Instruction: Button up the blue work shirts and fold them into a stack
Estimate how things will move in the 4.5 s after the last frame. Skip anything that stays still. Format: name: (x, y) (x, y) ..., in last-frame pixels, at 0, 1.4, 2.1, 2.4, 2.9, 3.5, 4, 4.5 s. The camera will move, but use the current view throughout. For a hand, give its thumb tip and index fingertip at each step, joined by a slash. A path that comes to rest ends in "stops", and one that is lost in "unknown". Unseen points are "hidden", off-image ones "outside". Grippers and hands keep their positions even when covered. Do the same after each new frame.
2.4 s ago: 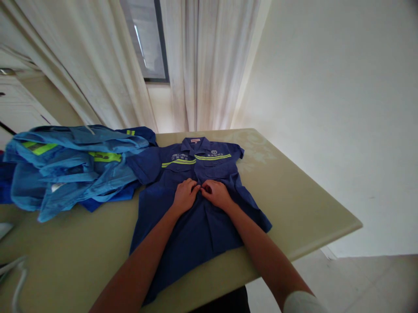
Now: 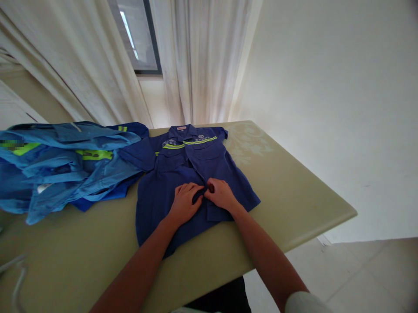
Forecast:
left hand: (200, 196)/(204, 189) (198, 192)/(199, 192) (198, 191)/(200, 189) (198, 190)/(199, 189) (198, 190)/(200, 189) (197, 190)/(200, 187) (197, 192)/(202, 189) (190, 195)/(198, 188)
right hand: (208, 191)/(209, 191) (207, 190)/(205, 190) (206, 190)/(208, 192) (204, 190)/(206, 191) (205, 188)/(207, 190) (204, 189)/(205, 191) (207, 183)/(207, 185) (217, 211)/(213, 208)

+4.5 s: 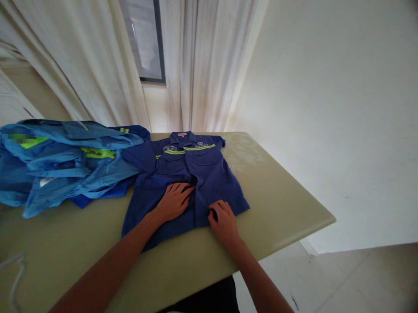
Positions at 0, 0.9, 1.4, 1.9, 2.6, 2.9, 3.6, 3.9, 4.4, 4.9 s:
navy short-sleeved work shirt with yellow chest stripe: (191, 179) (205, 209) (204, 202) (202, 194) (204, 191) stops
left hand: (187, 196)/(195, 190) (172, 197)/(173, 183) (196, 186)/(193, 174) (189, 176)/(190, 167) (197, 177)/(198, 175) (197, 176)/(199, 177) (202, 174)/(204, 175) stops
right hand: (212, 212)/(209, 209) (232, 218)/(232, 200) (211, 187)/(214, 174) (209, 180)/(205, 177) (211, 173)/(207, 170) (203, 173)/(202, 172) (206, 173)/(206, 173) stops

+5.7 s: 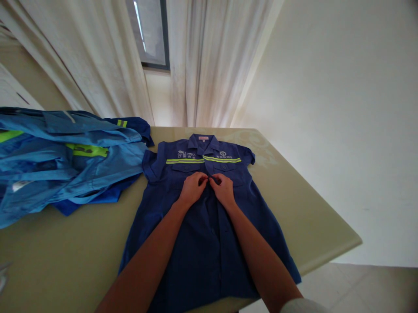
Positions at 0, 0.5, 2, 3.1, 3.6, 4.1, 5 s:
navy short-sleeved work shirt with yellow chest stripe: (208, 199) (208, 199) (207, 199) (207, 199) (208, 199) (208, 198) (202, 189)
left hand: (205, 180)/(208, 180) (206, 179)/(208, 180) (204, 180)/(206, 181) (206, 177)/(204, 179) (206, 177)/(205, 178) (207, 179)/(209, 175) (201, 166)/(202, 168)
right hand: (211, 179)/(210, 178) (210, 179)/(208, 180) (210, 181)/(209, 181) (211, 179)/(209, 181) (209, 177)/(211, 179) (209, 176)/(211, 179) (212, 192)/(210, 186)

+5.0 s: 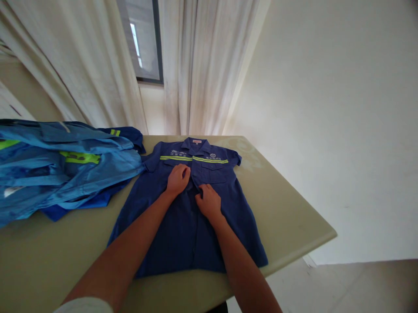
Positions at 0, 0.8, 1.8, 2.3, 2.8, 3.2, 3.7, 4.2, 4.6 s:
left hand: (189, 170)/(191, 173) (192, 197)/(197, 192) (191, 196)/(193, 196) (191, 194)/(193, 194) (192, 193)/(194, 193) (191, 194)/(194, 194) (192, 194)/(195, 194) (192, 194)/(194, 195) (195, 194)/(194, 195)

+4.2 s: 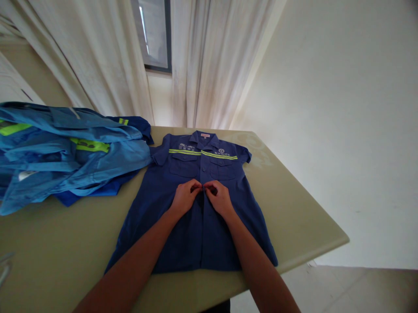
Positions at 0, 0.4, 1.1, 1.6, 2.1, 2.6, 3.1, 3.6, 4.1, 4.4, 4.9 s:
left hand: (200, 189)/(202, 189) (204, 189)/(203, 189) (203, 187)/(202, 189) (203, 187)/(203, 189) (200, 187)/(201, 188) (202, 187)/(204, 187) (202, 190)/(204, 187) (201, 192)/(205, 187) (202, 191)/(202, 186) (202, 190)/(202, 185) (200, 183)/(202, 174)
right hand: (207, 189)/(203, 187) (206, 191)/(204, 189) (206, 191)/(205, 190) (205, 191)/(205, 190) (205, 192)/(204, 191) (207, 189)/(204, 188) (206, 189)/(205, 188) (205, 187)/(205, 188) (206, 187)/(205, 188) (205, 186)/(204, 187) (204, 211)/(205, 210)

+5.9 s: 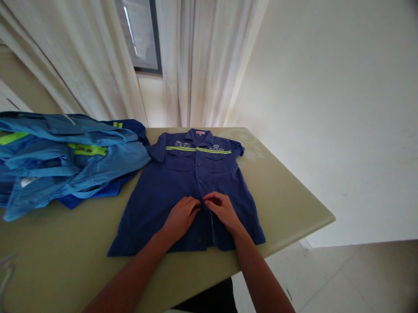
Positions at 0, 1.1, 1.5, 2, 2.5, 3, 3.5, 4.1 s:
navy short-sleeved work shirt with yellow chest stripe: (195, 182) (195, 182) (194, 184) (193, 186) (193, 190) (192, 196) stops
left hand: (197, 208)/(201, 207) (195, 207)/(199, 209) (196, 206)/(199, 205) (195, 206)/(196, 205) (193, 209)/(194, 207) (194, 212)/(197, 208) (192, 207)/(194, 207) (186, 208)/(191, 205)
right hand: (205, 202)/(204, 200) (204, 208)/(201, 208) (203, 208)/(201, 206) (201, 207)/(201, 207) (198, 203)/(199, 205) (197, 219)/(198, 216) (201, 226)/(200, 216) (203, 231)/(200, 219)

